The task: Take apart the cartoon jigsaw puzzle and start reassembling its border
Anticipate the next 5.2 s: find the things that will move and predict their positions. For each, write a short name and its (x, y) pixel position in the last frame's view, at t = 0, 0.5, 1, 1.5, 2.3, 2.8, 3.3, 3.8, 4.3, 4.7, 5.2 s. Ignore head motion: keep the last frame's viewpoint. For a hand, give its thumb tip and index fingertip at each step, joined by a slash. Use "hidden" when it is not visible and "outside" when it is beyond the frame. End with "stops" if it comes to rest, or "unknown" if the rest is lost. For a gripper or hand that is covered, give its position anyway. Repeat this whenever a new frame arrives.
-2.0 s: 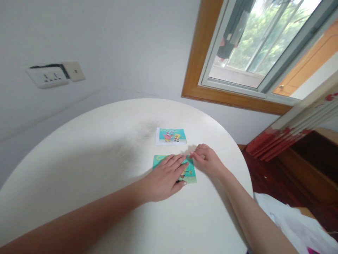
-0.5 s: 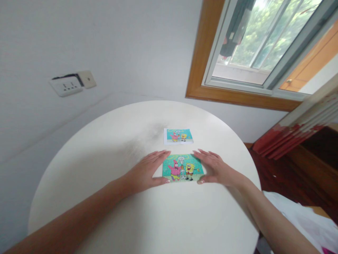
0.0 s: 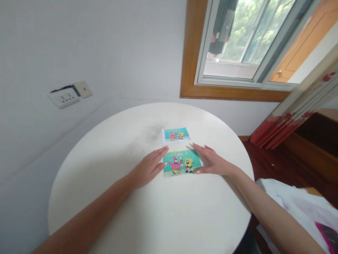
cartoon jigsaw puzzle: (182, 162) (186, 161) (191, 160) (212, 145) (214, 147) (214, 147) (214, 147) (214, 147) (204, 149) (178, 166) (168, 164)
left hand: (165, 164)/(169, 149) (160, 157)/(164, 145) stops

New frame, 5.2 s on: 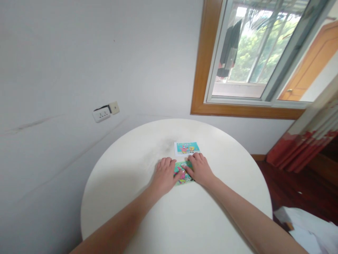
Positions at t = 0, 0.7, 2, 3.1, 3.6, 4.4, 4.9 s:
cartoon jigsaw puzzle: (183, 172) (184, 178) (186, 180) (184, 175) (183, 173) (182, 177) (182, 175)
left hand: (182, 171)/(177, 164) (181, 169)/(177, 167) (183, 172)/(180, 171) (183, 174)/(179, 171) (181, 172)/(175, 171) (179, 165)/(181, 166) (181, 182)/(179, 174)
right hand: (184, 166)/(188, 161) (184, 163)/(188, 162) (185, 161)/(187, 167) (184, 181)/(186, 174) (185, 177)/(189, 174) (182, 166)/(181, 168) (184, 183)/(185, 174)

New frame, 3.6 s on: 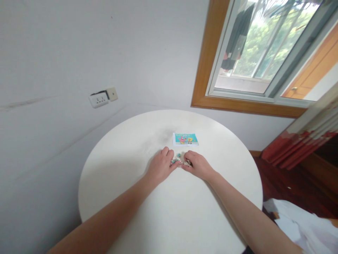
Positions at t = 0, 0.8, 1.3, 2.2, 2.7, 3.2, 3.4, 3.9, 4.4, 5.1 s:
left hand: (178, 161)/(172, 159) (176, 154)/(178, 154) (177, 170)/(176, 162) (178, 155)/(182, 153) (171, 154)/(174, 152) (180, 164)/(177, 161) (178, 160)/(176, 160) (179, 154)/(179, 156) (177, 158)/(180, 158) (175, 159)/(179, 155)
right hand: (181, 166)/(185, 163) (180, 155)/(178, 157) (180, 171)/(182, 163) (182, 151)/(184, 159) (189, 161)/(186, 155) (181, 159)/(183, 158) (182, 157)/(184, 158) (185, 144)/(186, 155) (188, 170)/(183, 162) (191, 165)/(187, 155)

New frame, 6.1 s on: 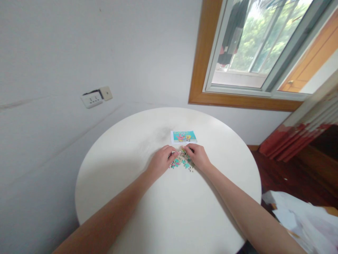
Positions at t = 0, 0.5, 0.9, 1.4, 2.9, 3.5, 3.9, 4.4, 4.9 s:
cartoon jigsaw puzzle: (181, 159) (181, 160) (181, 161) (180, 160) (170, 156) (146, 147) (144, 148) stops
left hand: (178, 152)/(176, 155) (176, 152)/(178, 150) (173, 153)/(177, 150) (169, 142)/(175, 142) (174, 160)/(177, 154) (151, 147)/(152, 143) (153, 146)/(154, 142) (176, 175)/(175, 160) (177, 177)/(176, 161)
right hand: (183, 147)/(186, 154) (186, 146)/(183, 152) (197, 142)/(191, 145) (190, 144)/(183, 143) (202, 137)/(194, 142) (202, 137)/(193, 142) (201, 137)/(194, 142) (188, 180)/(189, 162) (189, 179)/(190, 162)

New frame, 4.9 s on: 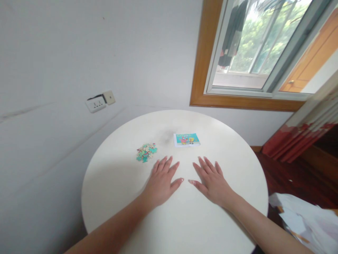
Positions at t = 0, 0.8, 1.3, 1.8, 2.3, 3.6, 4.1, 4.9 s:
cartoon jigsaw puzzle: (146, 152) (146, 152) (146, 152) (146, 152) (150, 151) (180, 170) stops
left hand: (182, 180)/(180, 164) (182, 180)/(180, 164) (182, 180)/(180, 164) (153, 146)/(149, 138) (157, 152)/(155, 146) (176, 160)/(179, 158) (174, 165)/(182, 163) (177, 164)/(180, 161)

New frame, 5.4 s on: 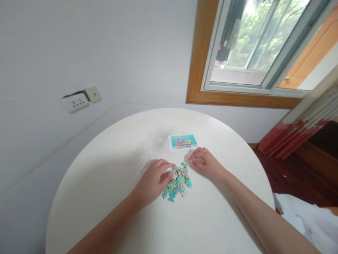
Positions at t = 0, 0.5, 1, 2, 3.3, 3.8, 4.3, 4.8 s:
small teal jigsaw piece: (184, 164) (184, 164) (184, 164) (208, 154) hidden (208, 155) stops
small teal jigsaw piece: hidden hidden hidden hidden (188, 159) (208, 150) stops
left hand: (172, 173)/(176, 168) (171, 173)/(176, 168) (171, 173)/(176, 167) (170, 172)/(175, 167) (170, 172)/(174, 167) (171, 172)/(175, 167) (171, 171)/(175, 169) (178, 182)/(178, 170)
right hand: (193, 161)/(189, 161) (187, 166)/(184, 164) (194, 162)/(190, 162) (208, 154)/(207, 153) (190, 159)/(187, 160) (210, 149)/(207, 149) (207, 151)/(203, 151) (186, 172)/(179, 169)

